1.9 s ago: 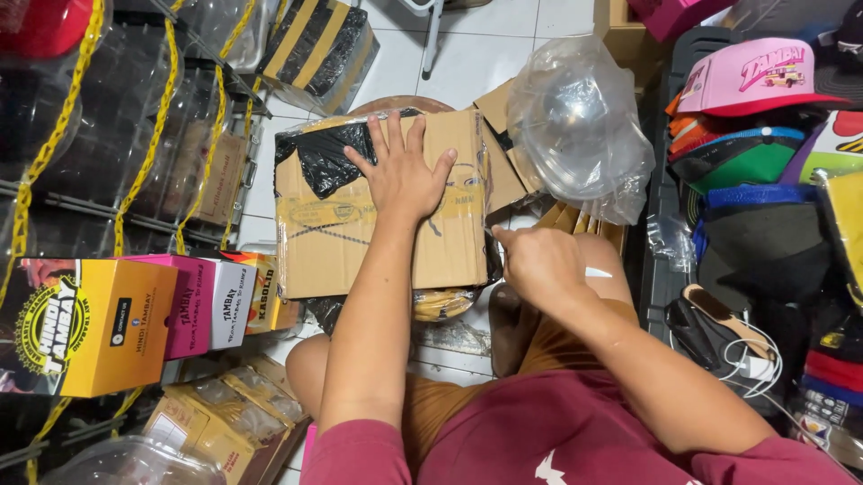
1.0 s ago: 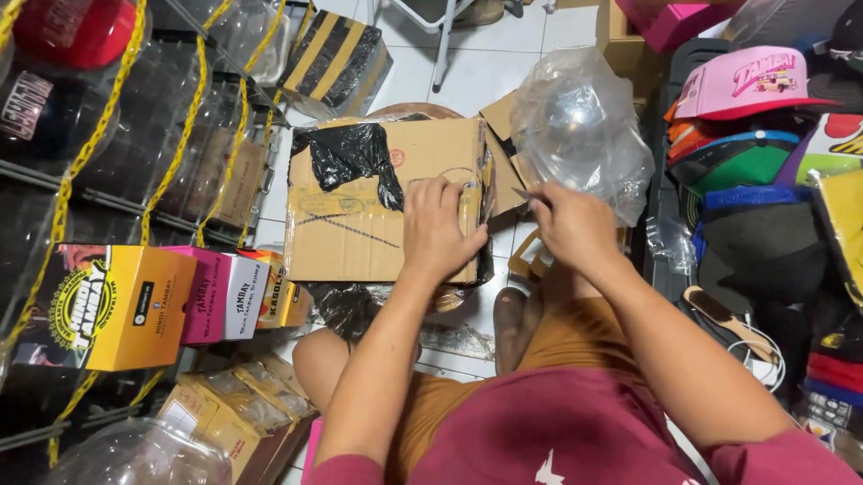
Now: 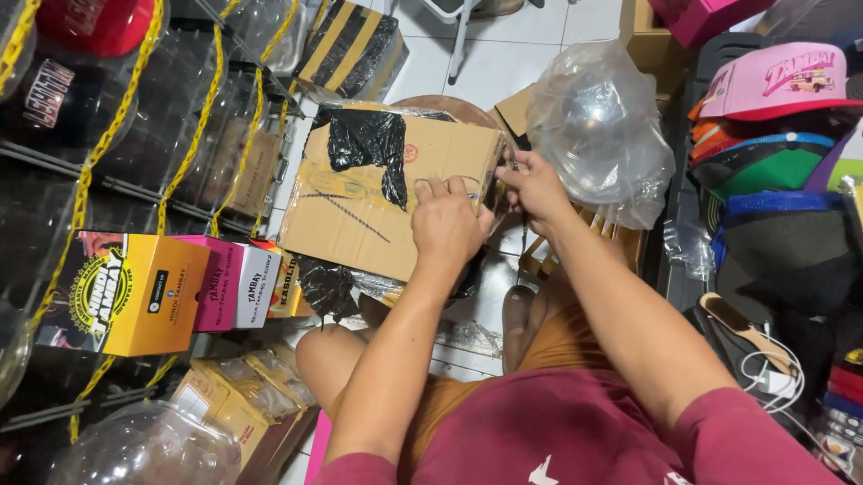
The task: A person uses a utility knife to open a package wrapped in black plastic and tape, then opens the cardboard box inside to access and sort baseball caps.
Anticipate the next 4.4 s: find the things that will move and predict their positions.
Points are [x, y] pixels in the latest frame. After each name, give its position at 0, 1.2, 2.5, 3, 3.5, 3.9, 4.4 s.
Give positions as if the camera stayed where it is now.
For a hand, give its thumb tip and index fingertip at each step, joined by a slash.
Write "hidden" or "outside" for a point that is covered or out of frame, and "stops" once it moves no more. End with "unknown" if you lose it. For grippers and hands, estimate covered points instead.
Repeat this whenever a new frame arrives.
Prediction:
taped cardboard box with black plastic: [391, 197] [391, 195] [411, 201] [416, 200] [425, 196] [428, 197] [446, 206]
small metal utility knife: [514, 168] [509, 170] [520, 231] [529, 268] [589, 268] [584, 252] [531, 191]
left hand: [483, 210]/[452, 190] [480, 195]/[466, 196] [483, 196]/[472, 169] [489, 194]/[474, 169] [504, 218]/[525, 181] [501, 208]/[508, 156] [464, 126]/[426, 115]
right hand: [498, 170]/[506, 159] [514, 173]/[512, 162] [521, 234]/[516, 223] [535, 274]/[523, 264] [592, 252]/[580, 241] [588, 235]/[575, 226] [530, 197]/[516, 187]

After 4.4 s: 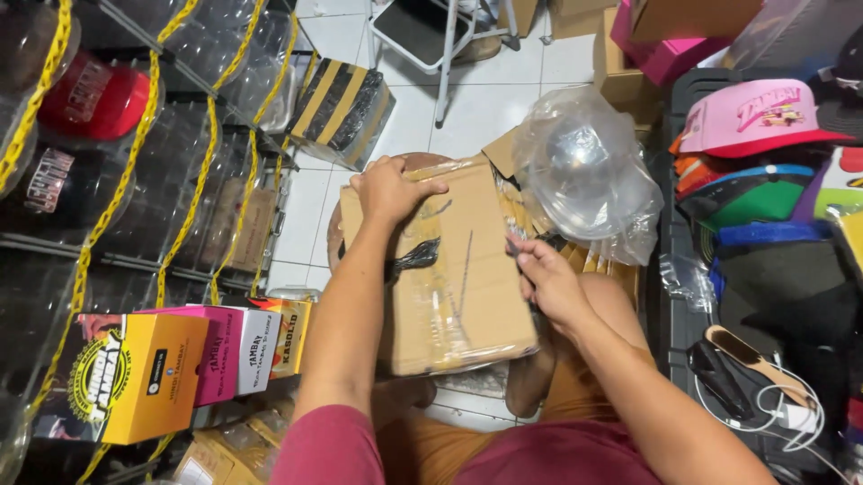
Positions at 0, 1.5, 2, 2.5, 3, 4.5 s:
taped cardboard box with black plastic: [438, 267] [435, 262] [424, 266] [433, 266] [429, 270] [405, 246]
small metal utility knife: [520, 247] [403, 185] [429, 190] [435, 192] [441, 190] [567, 255]
left hand: [449, 188]/[411, 179] [377, 187]/[377, 186] [399, 197]/[378, 193] [377, 204]/[363, 216] [450, 248]/[417, 218] [439, 340]/[426, 307]
right hand: [520, 253]/[505, 243] [403, 188]/[401, 187] [409, 164]/[405, 166] [416, 158]/[412, 159] [425, 153]/[421, 152] [569, 213]/[563, 199]

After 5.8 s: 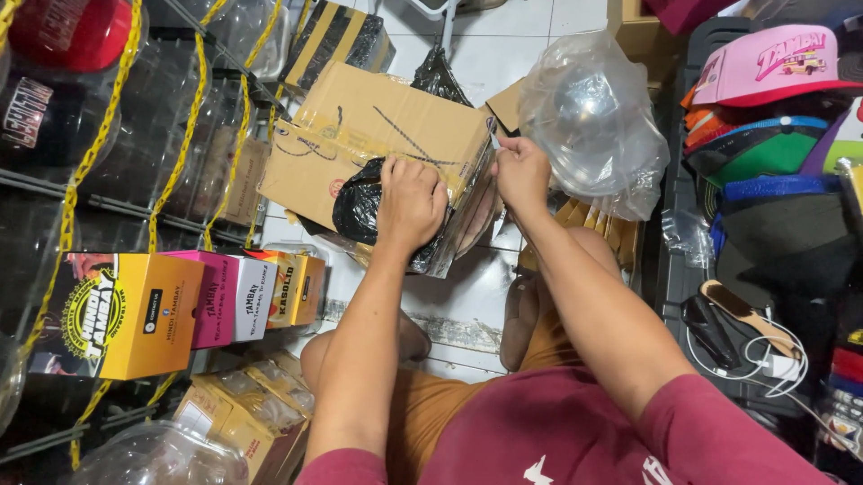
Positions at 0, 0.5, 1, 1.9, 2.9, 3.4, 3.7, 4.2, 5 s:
taped cardboard box with black plastic: [380, 162] [379, 162] [379, 164] [376, 164] [368, 199] [363, 196] [383, 180] [393, 182] [393, 201]
small metal utility knife: [498, 145] [477, 185] [462, 236] [466, 195] [479, 167] [504, 86] [520, 34] [525, 111] [530, 191]
left hand: [446, 183]/[434, 188] [444, 179]/[434, 189] [444, 179]/[433, 189] [442, 178]/[432, 192] [435, 296]/[377, 276] [437, 286]/[408, 249] [427, 291]/[402, 262] [399, 303]/[361, 239] [448, 337]/[434, 333]
right hand: [501, 153]/[496, 145] [482, 190]/[476, 181] [465, 241]/[454, 234] [472, 206]/[462, 201] [466, 182]/[472, 163] [446, 152]/[463, 154] [517, 41]/[536, 39] [513, 188]/[517, 202] [527, 184]/[529, 184]

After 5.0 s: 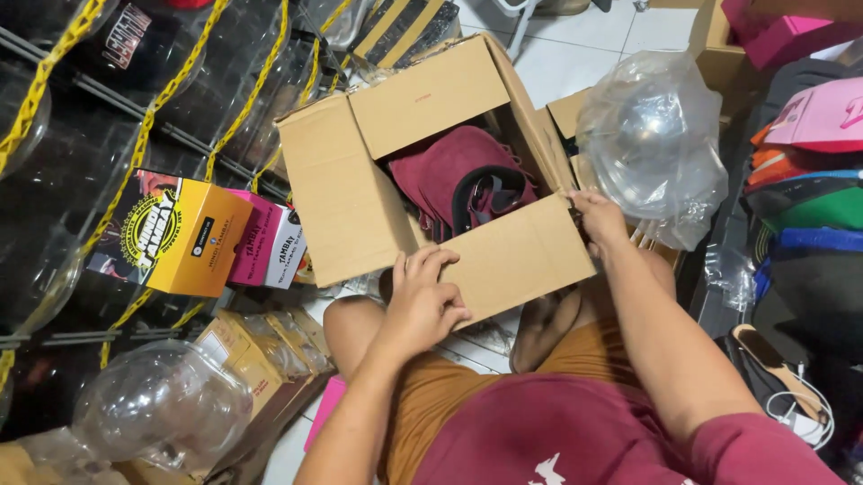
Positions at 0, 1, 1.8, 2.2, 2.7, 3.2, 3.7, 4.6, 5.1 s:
taped cardboard box with black plastic: [438, 182] [451, 175] [461, 177] [456, 166] [438, 161] [458, 165] [433, 162] stops
small metal utility knife: [572, 199] [563, 186] [568, 179] [595, 195] [727, 281] [715, 286] hidden hidden hidden
stack of maroon and black caps: [456, 182] [456, 182] [456, 182] [456, 182] [456, 182] [456, 182] [453, 175] [496, 138] [534, 210]
left hand: [469, 318]/[456, 311] [504, 220]/[486, 223] [359, 146]/[359, 151] [344, 156]/[344, 164] [339, 154]/[338, 166] [345, 151]/[336, 148] [425, 152]/[372, 131] [586, 241]/[592, 211] [437, 218]/[480, 199]
right hand: [571, 191]/[572, 193] [528, 199]/[573, 161] [533, 198]/[574, 158] [591, 173]/[600, 157] [737, 282]/[737, 267] [712, 292]/[721, 279] [499, 150]/[518, 126] [505, 129]/[480, 147] [580, 208]/[547, 192]

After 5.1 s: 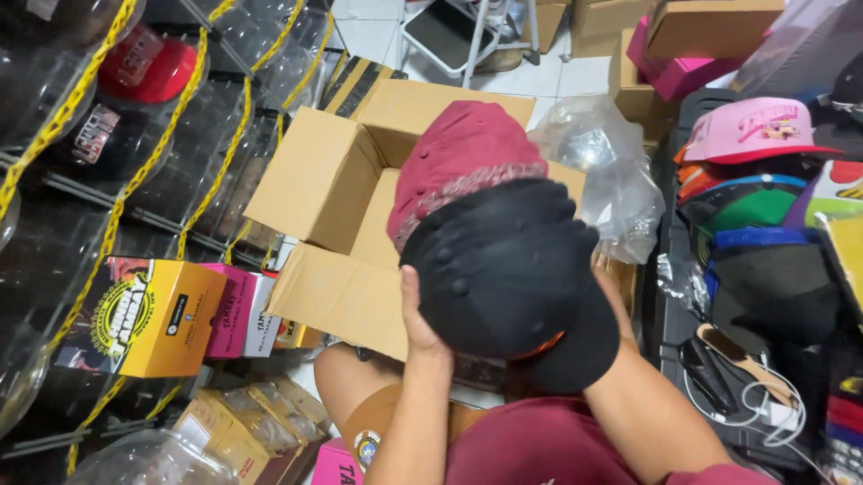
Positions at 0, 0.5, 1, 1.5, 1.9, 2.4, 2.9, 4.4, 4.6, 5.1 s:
stack of maroon and black caps: [492, 242] [526, 264] [630, 245] [795, 180] [837, 182] [826, 175] [826, 163] [839, 165] [841, 171] [820, 168]
left hand: [404, 261]/[441, 238] [444, 285]/[484, 263] [559, 233]/[544, 206] [759, 200]/[737, 163] [830, 182]/[745, 174] [782, 177]/[709, 163] [783, 113]/[727, 88] [826, 260]/[833, 199] [808, 271]/[829, 206] [637, 309]/[633, 256]
right hand: [532, 236]/[502, 225] [625, 374]/[599, 267] [705, 293]/[689, 271] outside/[855, 198] outside [804, 230]/outside [785, 208]/outside outside outside [839, 146]/outside

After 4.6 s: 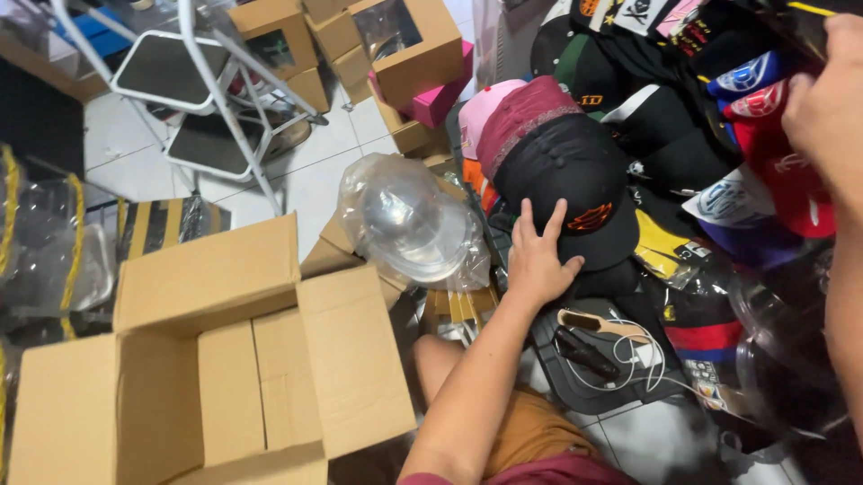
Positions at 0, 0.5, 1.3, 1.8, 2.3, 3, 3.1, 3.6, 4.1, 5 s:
taped cardboard box with black plastic: [216, 384] [216, 384] [251, 401] [248, 396] [237, 379] [258, 363] [262, 369] [235, 415] [234, 393] [204, 348]
stack of maroon and black caps: [556, 168] [530, 190] hidden hidden hidden hidden hidden hidden hidden hidden
left hand: [580, 260]/[563, 202] [439, 436]/[406, 390] outside outside outside [14, 445]/[25, 442] outside/[65, 436] [127, 478]/[88, 484] outside outside
right hand: [804, 73]/[825, 25] [531, 169]/[535, 131] [380, 386]/[375, 370] [343, 325]/[323, 316] [366, 333]/[358, 318] [326, 366]/[341, 348] [330, 366]/[337, 340] [332, 443]/[291, 408] [297, 438]/[294, 375] [292, 393]/[282, 387]

